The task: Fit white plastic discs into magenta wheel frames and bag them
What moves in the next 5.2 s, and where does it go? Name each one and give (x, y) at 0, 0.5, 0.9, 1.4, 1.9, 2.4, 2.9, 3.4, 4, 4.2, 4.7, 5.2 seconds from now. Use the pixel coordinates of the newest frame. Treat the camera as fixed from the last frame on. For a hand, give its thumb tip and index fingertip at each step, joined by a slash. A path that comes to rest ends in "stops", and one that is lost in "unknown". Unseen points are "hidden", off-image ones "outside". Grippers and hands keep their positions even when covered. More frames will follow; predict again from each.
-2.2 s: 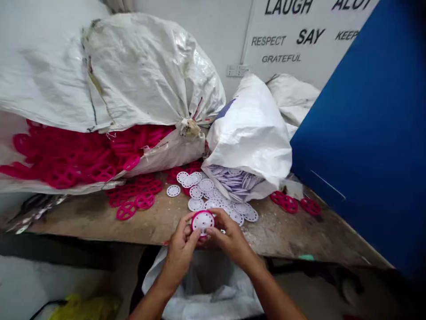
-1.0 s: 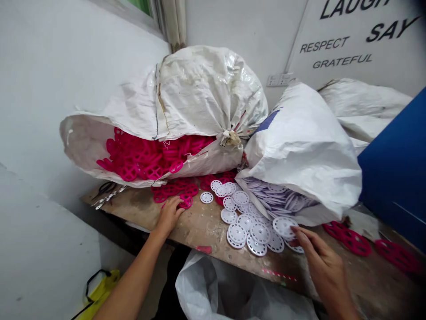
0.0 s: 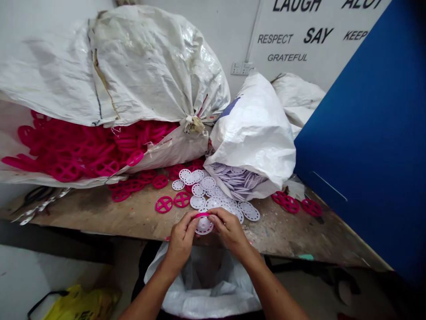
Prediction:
magenta wheel frame: (202, 220) (206, 229) hidden hidden hidden hidden hidden hidden hidden hidden hidden hidden
magenta wheel frame: (164, 204) (164, 204) (164, 204) (187, 209) (202, 219) (203, 222) (205, 256) hidden hidden hidden hidden hidden
white perforated disc: hidden hidden hidden (231, 211) (208, 211) (203, 224) (204, 257) hidden hidden hidden hidden hidden
magenta wheel frame: (182, 199) (182, 199) (182, 199) (182, 199) (182, 199) (182, 199) (182, 199) (180, 201) (208, 219) (205, 220) (209, 229) hidden
white perforated disc: hidden hidden hidden hidden hidden (234, 213) (234, 213) (234, 215) (209, 219) (205, 223) (208, 230) hidden
left hand: (200, 218)/(204, 214) (204, 233)/(203, 221) (169, 220)/(173, 218) (183, 212)/(183, 212) (197, 217)/(197, 212) (198, 222)/(200, 212) (204, 261)/(206, 245) (181, 206)/(184, 206) (204, 220)/(202, 211) (202, 222)/(203, 215) (206, 234)/(203, 221) (182, 220)/(185, 212)
right hand: (210, 216)/(204, 214) (211, 235)/(211, 226) (232, 214)/(230, 209) (223, 214)/(224, 208) (216, 210)/(216, 204) (210, 218)/(206, 218) (216, 246)/(213, 235) (235, 215)/(233, 205) (215, 217)/(215, 213) (213, 219)/(210, 218) (211, 235)/(211, 222) (243, 211)/(243, 204)

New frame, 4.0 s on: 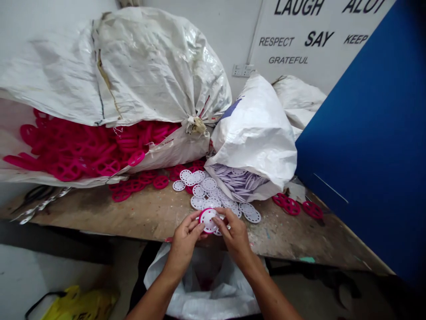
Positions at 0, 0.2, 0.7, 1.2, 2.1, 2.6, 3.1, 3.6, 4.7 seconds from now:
magenta wheel frame: (209, 220) (206, 221) (209, 230) hidden hidden hidden hidden hidden hidden
white perforated disc: (210, 220) (206, 224) (209, 231) hidden hidden hidden hidden hidden hidden
magenta wheel frame: (160, 182) (160, 182) (160, 182) (160, 182) (206, 220) (209, 223) (210, 224) (201, 291) hidden
white perforated disc: (254, 215) (254, 215) (254, 215) (249, 212) (205, 215) (209, 226) (210, 226) (201, 293) hidden
magenta wheel frame: hidden hidden hidden hidden (166, 188) (166, 188) (166, 188) (166, 188) (211, 228)
white perforated disc: hidden hidden hidden hidden (249, 209) (249, 209) (249, 209) (247, 209) (212, 226)
left hand: (204, 221)/(203, 212) (202, 223)/(204, 216) (206, 235)/(204, 222) (183, 221)/(185, 213) (201, 214)/(201, 209) (208, 224)/(208, 216) (212, 233)/(209, 221) (182, 218)/(185, 215) (207, 221)/(208, 215)
right hand: (215, 218)/(215, 214) (213, 221)/(211, 219) (211, 236)/(212, 223) (243, 213)/(244, 206) (212, 215)/(210, 203) (215, 221)/(211, 218) (212, 232)/(212, 221) (244, 213)/(245, 205) (217, 221)/(211, 213)

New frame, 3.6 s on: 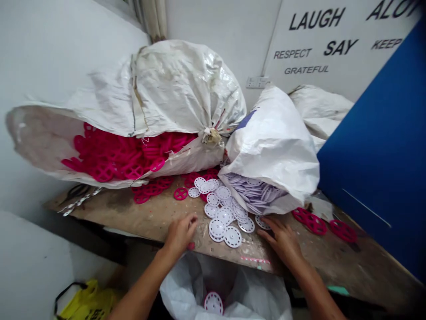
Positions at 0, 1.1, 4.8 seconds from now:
magenta wheel frame: (180, 194) (225, 237) hidden
white perforated disc: (264, 222) (227, 235) hidden
white woven sack of magenta wheels: (143, 120) (143, 120) (161, 121)
left hand: (196, 224)/(199, 222) (222, 229)/(222, 224) (123, 186)/(122, 188)
right hand: (260, 225)/(261, 217) (231, 231)/(225, 222) (154, 191)/(149, 178)

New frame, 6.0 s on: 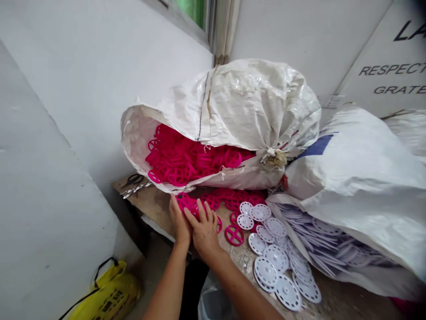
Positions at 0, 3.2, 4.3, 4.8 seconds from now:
magenta wheel frame: hidden hidden (283, 299) (273, 180)
bunch of magenta wheel frames: (191, 204) (199, 210) stops
left hand: (187, 207)/(173, 194) outside/(237, 312) (225, 252)/(223, 239) (142, 167)/(119, 162)
right hand: (194, 225)/(186, 210) outside (297, 293)/(283, 283) (287, 178)/(277, 172)

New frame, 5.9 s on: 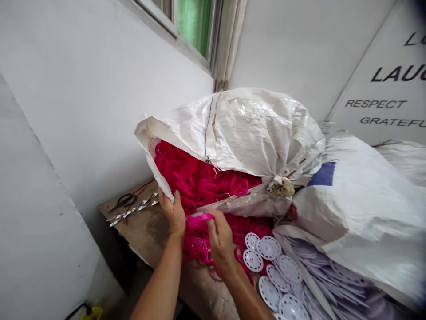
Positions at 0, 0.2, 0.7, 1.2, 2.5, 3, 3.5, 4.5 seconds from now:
magenta wheel frame: (201, 219) (202, 193) (207, 184) (277, 181) outside (204, 266) hidden hidden
bunch of magenta wheel frames: (198, 244) (198, 244) (198, 244) (198, 244) (198, 244) (204, 240) (194, 238) (205, 236)
left hand: (177, 192)/(166, 183) (176, 196)/(174, 190) (178, 207)/(179, 204) (196, 209)/(185, 199) (199, 212)/(191, 199) (181, 222)/(169, 206) (180, 232)/(162, 218) (208, 257)/(193, 233)
right hand: (211, 223)/(201, 215) (210, 192)/(207, 187) (215, 179)/(213, 180) (283, 182)/(278, 174) outside/(199, 316) (206, 257)/(204, 257) (195, 256)/(194, 256) (222, 244)/(222, 242)

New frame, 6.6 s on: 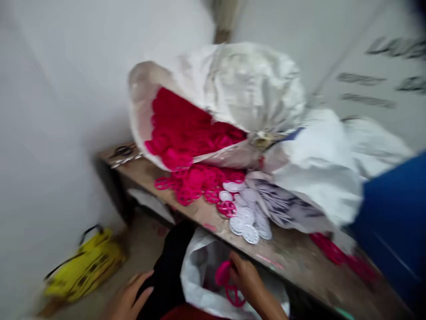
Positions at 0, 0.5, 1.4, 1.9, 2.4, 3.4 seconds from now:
magenta wheel frame: (234, 292) (253, 191) (268, 258) (215, 253) (223, 250) (243, 244)
white perforated disc: hidden hidden (253, 227) (252, 227) (249, 226) (248, 248)
left hand: (152, 288)/(157, 275) (226, 225)/(229, 221) (214, 249)/(216, 238) (215, 250)/(216, 253) unknown
right hand: (235, 270)/(229, 267) (257, 179)/(253, 175) (275, 254)/(269, 247) (250, 234)/(247, 228) (249, 224)/(244, 215) (253, 249)/(248, 237)

